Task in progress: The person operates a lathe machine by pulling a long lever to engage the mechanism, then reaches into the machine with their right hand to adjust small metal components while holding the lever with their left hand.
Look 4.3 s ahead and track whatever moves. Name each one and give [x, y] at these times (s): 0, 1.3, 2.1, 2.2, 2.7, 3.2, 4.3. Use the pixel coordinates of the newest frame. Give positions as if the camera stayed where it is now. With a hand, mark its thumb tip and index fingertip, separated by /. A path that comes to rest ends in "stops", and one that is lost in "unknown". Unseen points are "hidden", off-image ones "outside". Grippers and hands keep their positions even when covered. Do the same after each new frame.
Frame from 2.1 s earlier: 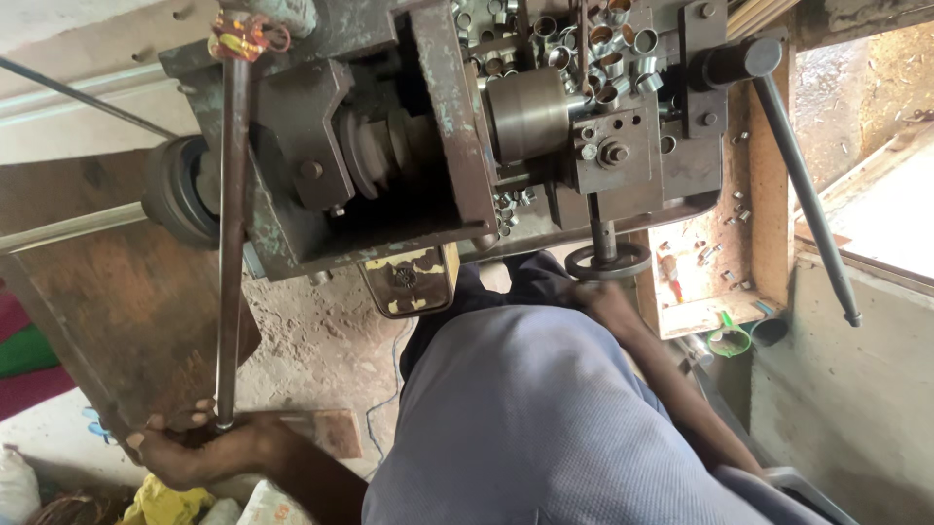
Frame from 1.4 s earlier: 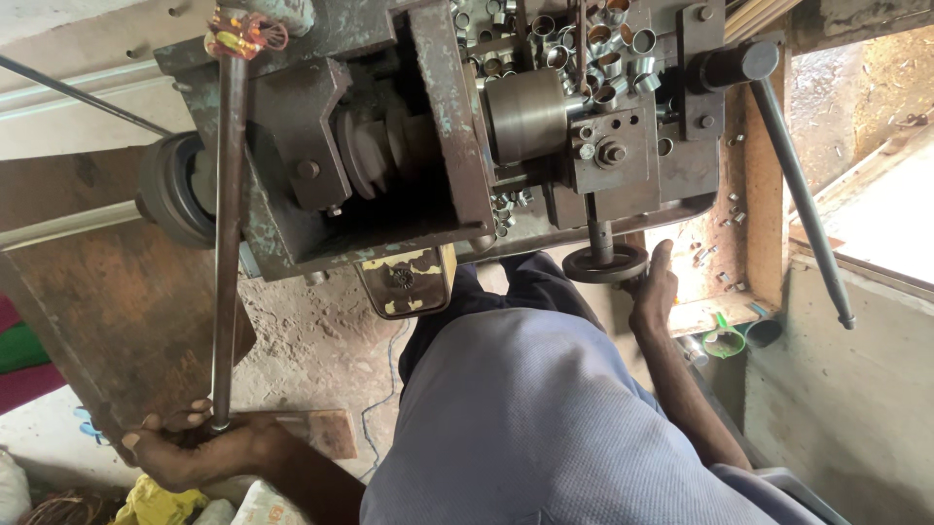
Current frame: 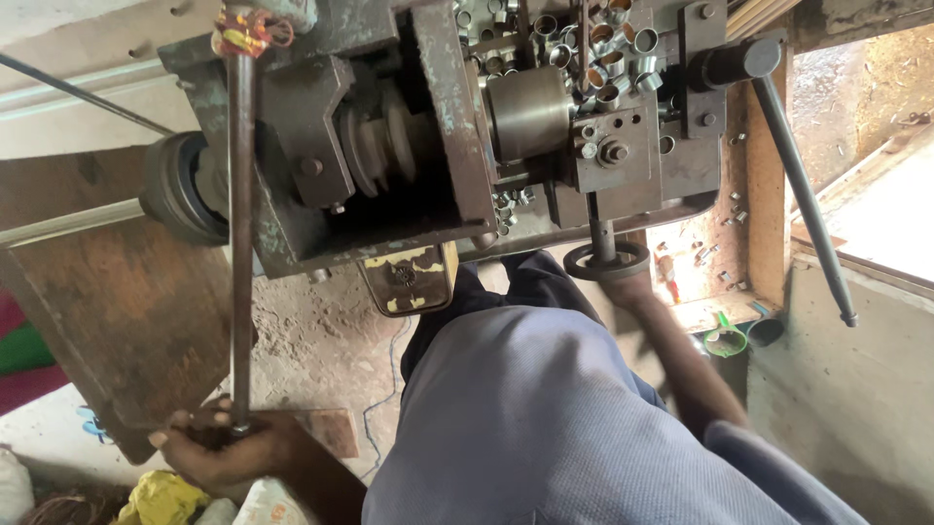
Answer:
left hand: [207, 411]/[166, 434] [189, 416]/[154, 441] [187, 404]/[132, 425] [187, 409]/[136, 424] [199, 412]/[156, 431] [134, 432]/[151, 410] [139, 437]/[159, 414]
right hand: [584, 268]/[581, 266] [672, 238]/[627, 251] [618, 268]/[613, 267] [629, 286]/[621, 289] [562, 267]/[570, 268] [581, 284]/[579, 281] [594, 263]/[593, 302]

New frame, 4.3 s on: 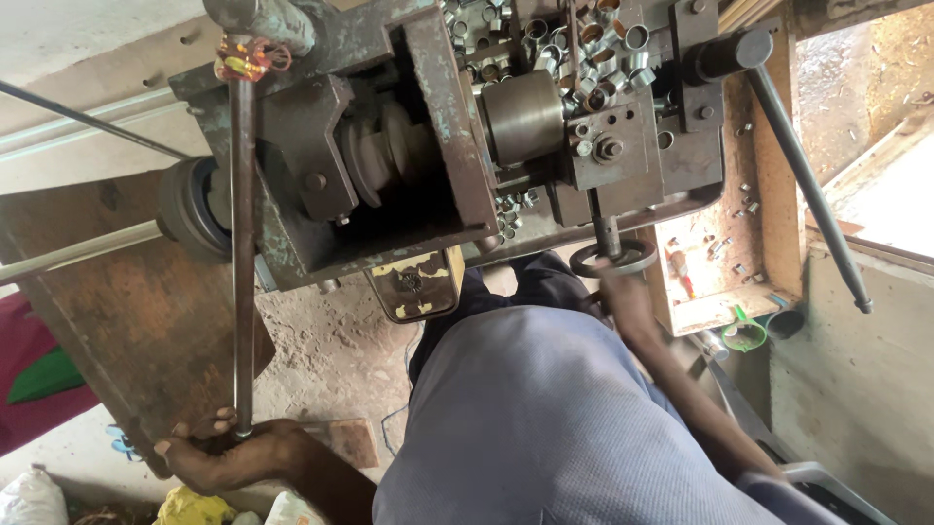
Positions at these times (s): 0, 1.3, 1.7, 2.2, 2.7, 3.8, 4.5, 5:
left hand: [168, 452]/[185, 429] [158, 455]/[187, 430] [155, 451]/[185, 425] [158, 453]/[183, 426] [166, 446]/[187, 425] [208, 418]/[164, 445] [202, 417]/[164, 440] [196, 425]/[157, 437]
right hand: [603, 264]/[605, 303] [584, 278]/[581, 280] [678, 239]/[635, 252] [676, 235]/[632, 259] [619, 266]/[612, 270] [590, 286]/[583, 290] [678, 238]/[631, 253] [563, 273]/[563, 272]

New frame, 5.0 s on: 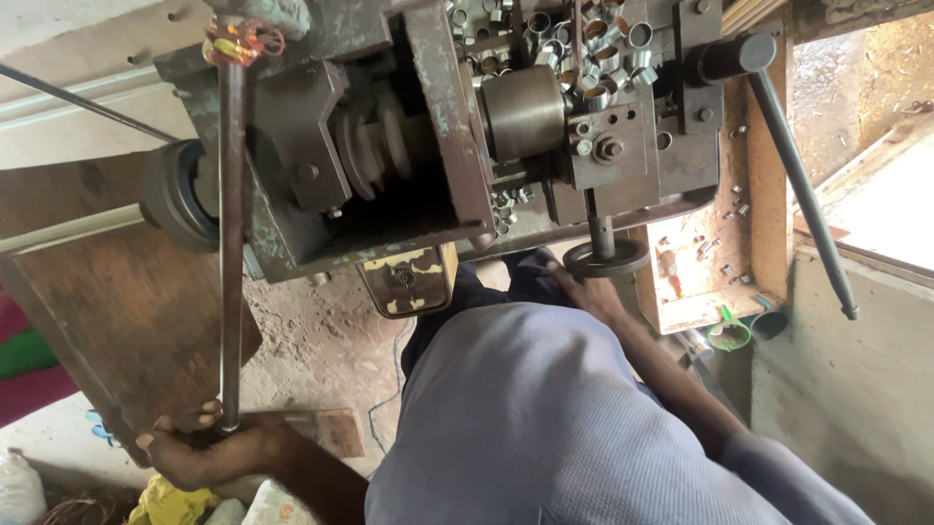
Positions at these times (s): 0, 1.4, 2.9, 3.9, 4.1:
left hand: [183, 418]/[143, 431] [195, 431]/[162, 433] [147, 457]/[156, 426] [200, 417]/[155, 445] [180, 423]/[145, 436]
right hand: [559, 270]/[559, 269] [626, 260]/[606, 284] [590, 289]/[581, 297] [619, 263]/[607, 275] [667, 245]/[629, 253]

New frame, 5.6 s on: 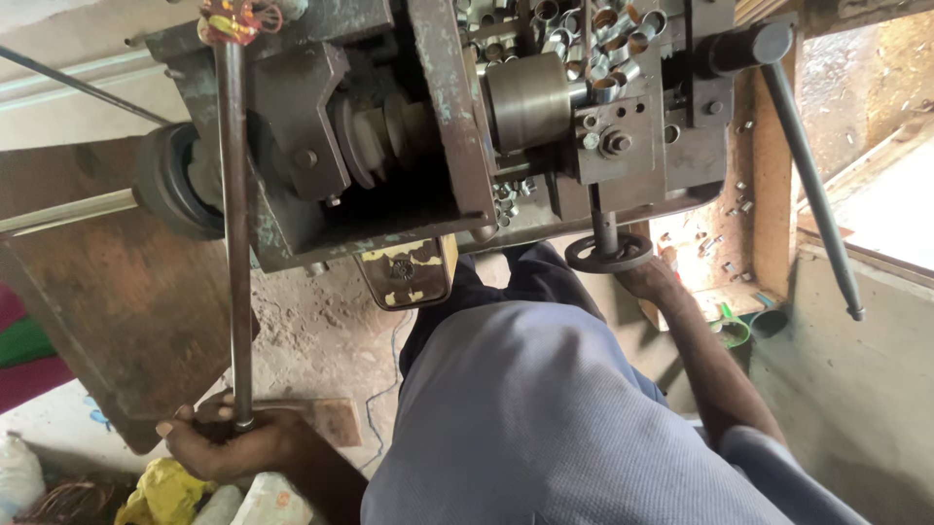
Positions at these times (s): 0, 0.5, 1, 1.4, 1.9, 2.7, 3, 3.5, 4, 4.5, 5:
left hand: [210, 409]/[167, 429] [133, 437]/[162, 414] [138, 434]/[163, 414] [173, 424]/[159, 410] [140, 436]/[155, 411] [129, 445]/[155, 414] [131, 435]/[161, 410] [132, 431]/[166, 409] [140, 436]/[161, 413] [150, 428]/[161, 401] [195, 399]/[155, 424]
right hand: [599, 256]/[591, 252] [627, 255]/[617, 240] [677, 237]/[636, 247] [681, 231]/[631, 244] [563, 259]/[569, 267] [573, 267]/[576, 267] [626, 265]/[616, 246] [679, 237]/[635, 249] [682, 231]/[633, 248] [628, 258]/[619, 267] [600, 256]/[597, 251]

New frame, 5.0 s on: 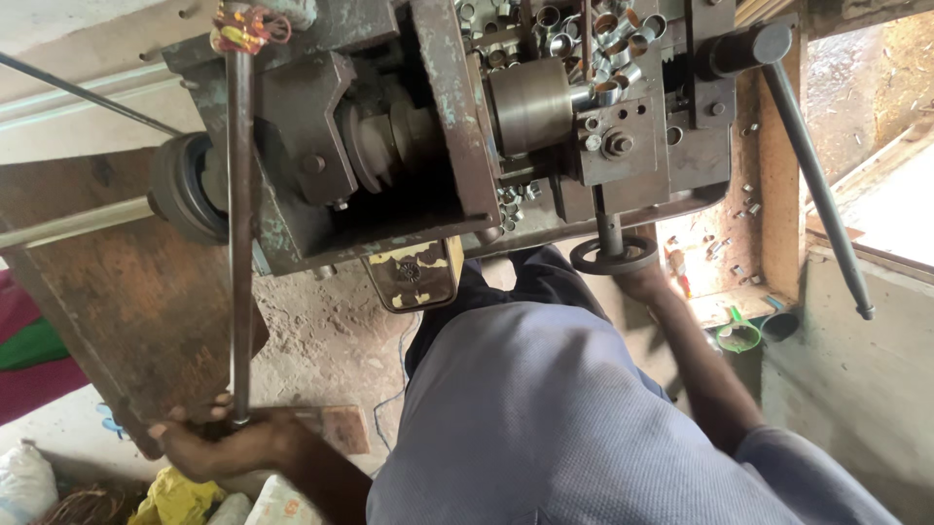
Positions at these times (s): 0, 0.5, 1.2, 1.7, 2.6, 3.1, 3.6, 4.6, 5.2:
left hand: [200, 401]/[161, 426] [142, 435]/[176, 412] [146, 432]/[170, 408] [149, 434]/[178, 410] [151, 439]/[158, 410] [146, 433]/[171, 410] [142, 435]/[171, 411] [146, 430]/[178, 406] [155, 435]/[177, 405]
right hand: [602, 257]/[599, 252] [589, 270]/[584, 265] [682, 231]/[632, 244] [635, 256]/[620, 261] [567, 270]/[581, 267] [600, 272]/[597, 295] [685, 235]/[635, 253] [642, 265]/[635, 265] [577, 281]/[573, 279]

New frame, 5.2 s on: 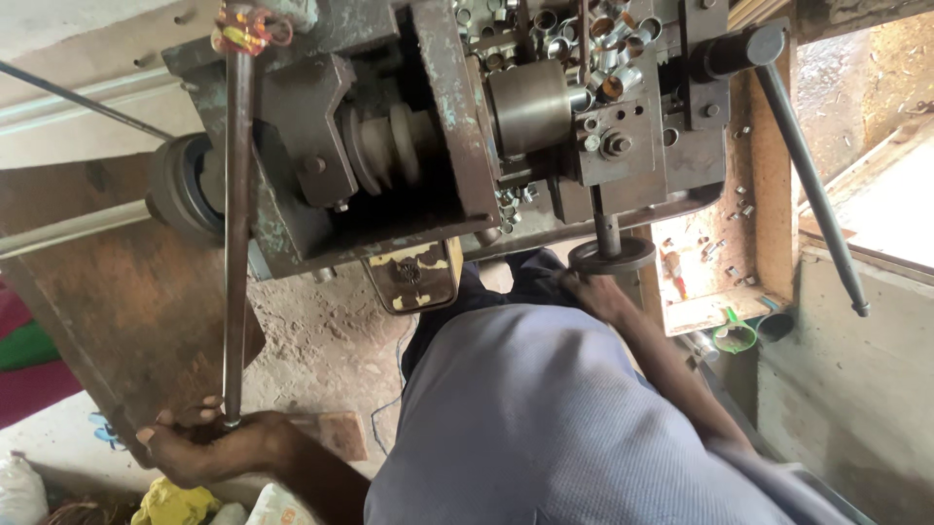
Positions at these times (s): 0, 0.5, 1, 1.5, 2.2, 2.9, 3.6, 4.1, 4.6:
left hand: [152, 438]/[174, 408] [145, 437]/[176, 412] [151, 445]/[177, 414] [186, 437]/[170, 423] [225, 410]/[183, 434] [156, 432]/[172, 411] [145, 441]/[174, 415] [190, 420]/[152, 423] [209, 413]/[173, 432]
right hand: [574, 283]/[570, 282] [613, 268]/[603, 273] [683, 239]/[633, 258] [599, 266]/[592, 282] [605, 258]/[592, 254] [609, 266]/[598, 275] [681, 234]/[632, 251] [563, 264]/[571, 263] [577, 263]/[591, 260]

